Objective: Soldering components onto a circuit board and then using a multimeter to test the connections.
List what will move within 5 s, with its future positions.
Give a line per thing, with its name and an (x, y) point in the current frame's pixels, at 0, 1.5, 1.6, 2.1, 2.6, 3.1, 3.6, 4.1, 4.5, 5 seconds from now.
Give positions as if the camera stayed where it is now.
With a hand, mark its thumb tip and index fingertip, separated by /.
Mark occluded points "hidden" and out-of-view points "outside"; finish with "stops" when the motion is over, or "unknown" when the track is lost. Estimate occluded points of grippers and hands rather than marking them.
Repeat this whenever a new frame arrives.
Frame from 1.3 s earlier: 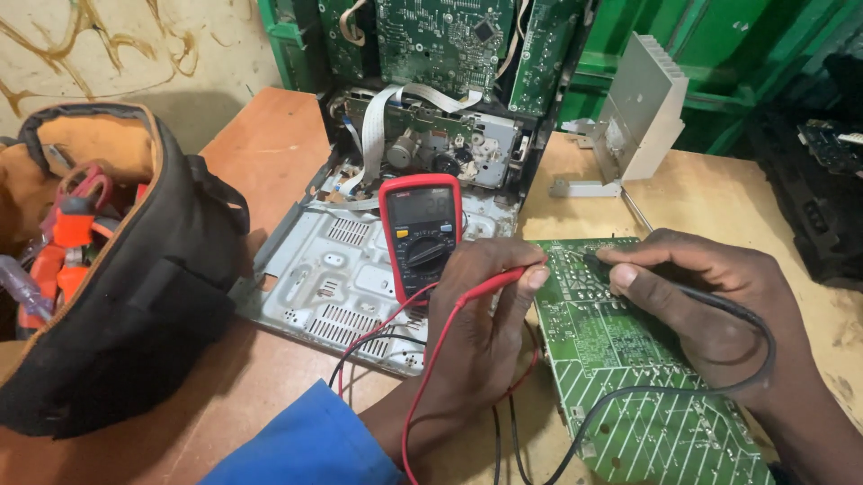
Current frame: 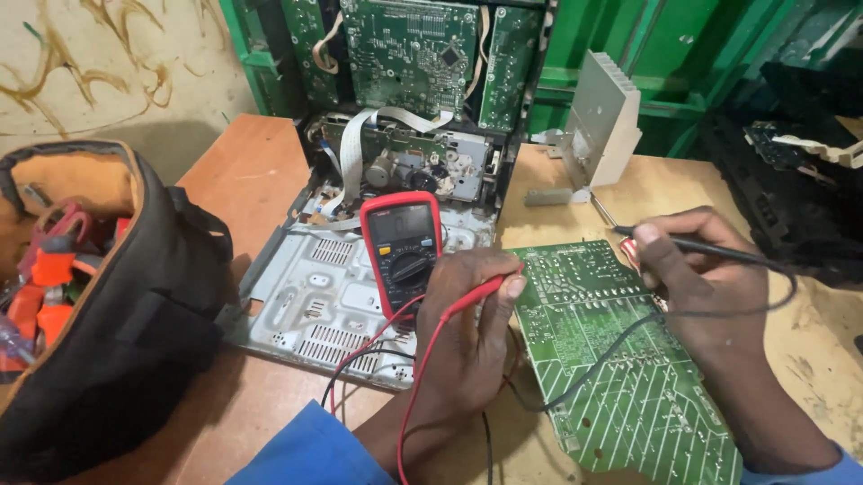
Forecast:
black multimeter probe: (690, 244) (684, 267) (686, 269) (693, 279) (703, 286) (703, 286) (706, 287) (706, 288) (708, 290) (713, 292)
right hand: (640, 228)/(646, 237) (657, 251)/(622, 256) (657, 254)/(625, 257) (664, 265)/(637, 274) (666, 276)/(638, 281) (666, 273)/(636, 281) (658, 272)/(633, 281) (659, 274)/(631, 282) stops

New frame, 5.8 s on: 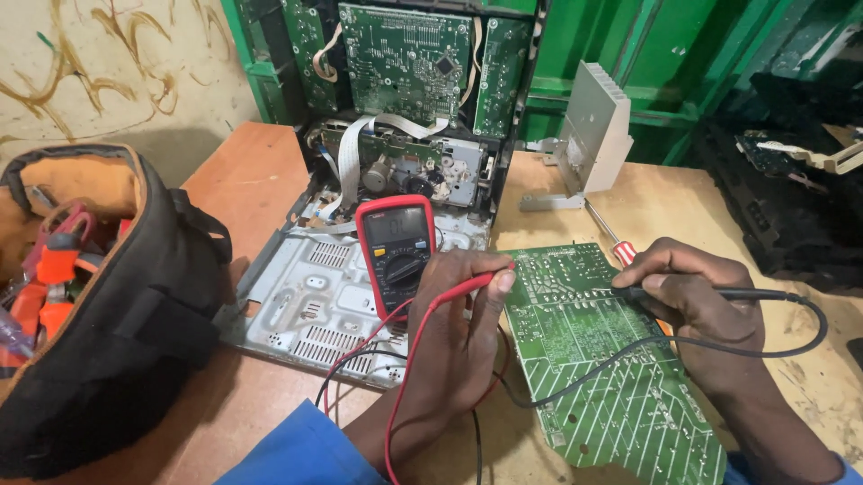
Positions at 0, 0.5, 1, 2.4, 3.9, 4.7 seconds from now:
red multimeter probe: (469, 286) (467, 287) (466, 288) (481, 300) (503, 313) (506, 313)
black multimeter probe: (699, 294) (699, 295) (679, 292) (657, 321) (677, 314) (677, 319)
left hand: (502, 277)/(504, 267) (502, 278)/(505, 270) (508, 284)/(513, 272) (524, 302)/(523, 293) (552, 315)/(556, 302) (552, 310)/(560, 302)
right hand: (652, 283)/(620, 288) (654, 285)/(621, 288) (630, 287)/(621, 275) (603, 307)/(614, 319) (626, 299)/(630, 303) (625, 304)/(623, 312)

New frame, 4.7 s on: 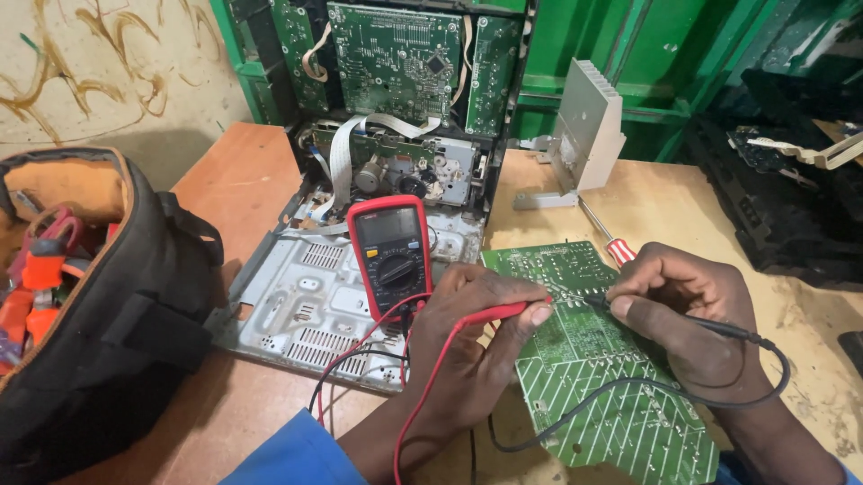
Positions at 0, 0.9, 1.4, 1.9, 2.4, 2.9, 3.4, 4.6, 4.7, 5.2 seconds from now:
red multimeter probe: (498, 311) (498, 312) (497, 311) (498, 311) (498, 312) (503, 304) (503, 304) (496, 326) (504, 348) (528, 357)
black multimeter probe: (669, 315) (665, 308) (665, 296) (668, 315) (670, 317) (671, 316) (674, 315) (734, 319) (752, 347) (744, 359)
left hand: (544, 308)/(551, 299) (545, 309)/(551, 302) (543, 309)/(550, 302) (545, 309)/(549, 301) (545, 309)/(549, 299) (550, 308)/(555, 294) (549, 308)/(556, 295) (553, 323)/(561, 312) (565, 343)/(573, 332) (585, 363)/(588, 354)
right hand: (617, 300)/(616, 308) (612, 292)/(617, 300) (617, 279)/(617, 272) (611, 297)/(616, 307) (613, 297)/(619, 305) (615, 294)/(622, 305) (616, 295)/(622, 303) (691, 309)/(655, 294) (710, 328)/(675, 313) (682, 346)/(659, 342)

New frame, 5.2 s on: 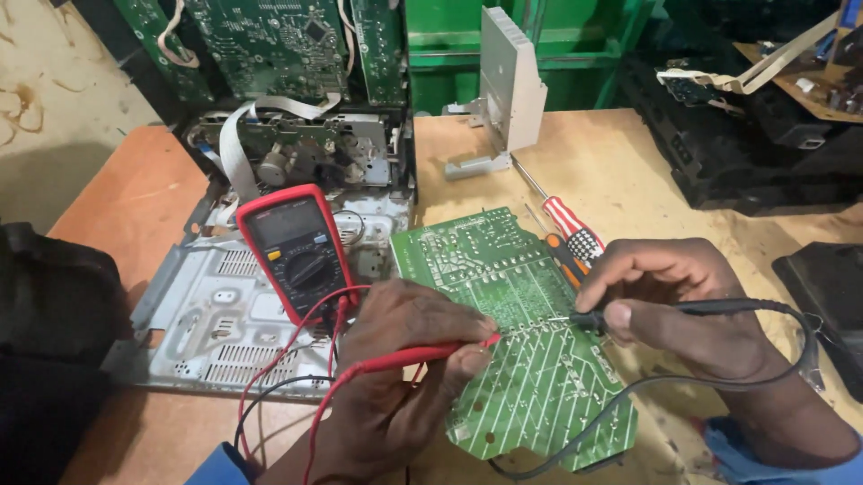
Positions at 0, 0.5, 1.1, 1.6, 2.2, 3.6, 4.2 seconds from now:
red multimeter probe: (419, 354) (414, 357) (448, 385) (413, 383) (434, 415) (564, 320) (540, 416)
black multimeter probe: (663, 311) (679, 270) (642, 275) (614, 277) (611, 268) (647, 215) (632, 235)
green circuit board with white stripes: (514, 333) (514, 333) (526, 331) (516, 330) (520, 331) (566, 263) (529, 287)
left hand: (477, 353)/(488, 339) (478, 348)/(489, 333) (515, 372)/(521, 363) (481, 376)/(495, 358) (510, 387)/(511, 382) (547, 283)/(560, 275) (542, 354)/(542, 336)
right hand: (603, 307)/(583, 306) (646, 243)/(595, 249) (588, 292)/(562, 258) (572, 360)/(552, 271) (581, 340)/(557, 261) (621, 232)/(596, 206) (599, 269)/(583, 218)

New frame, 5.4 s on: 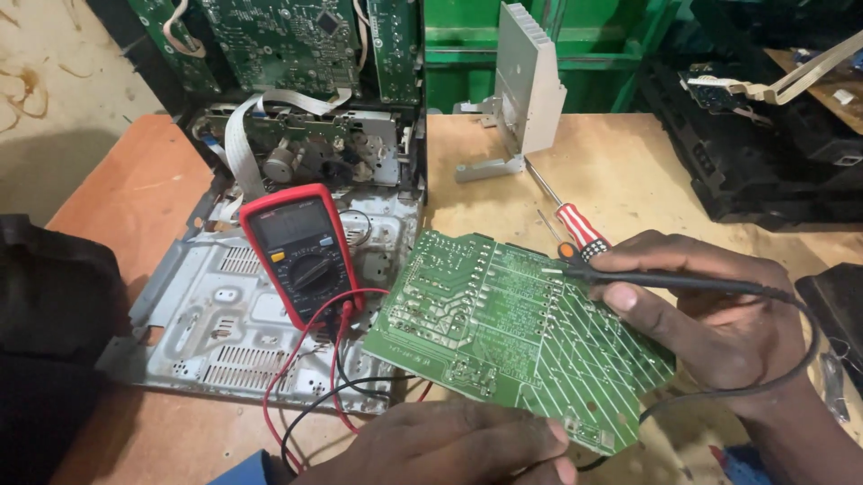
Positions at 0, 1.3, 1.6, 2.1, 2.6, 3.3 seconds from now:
black multimeter probe: (650, 279) (670, 315) (670, 314) (680, 301) stops
left hand: outside/(559, 441) outside/(572, 476) outside/(573, 477) (528, 477)/(568, 467) outside/(573, 476) outside/(574, 473)
right hand: (618, 295)/(606, 262) (632, 322)/(601, 308) (634, 324)/(600, 310) (636, 304)/(606, 297) stops

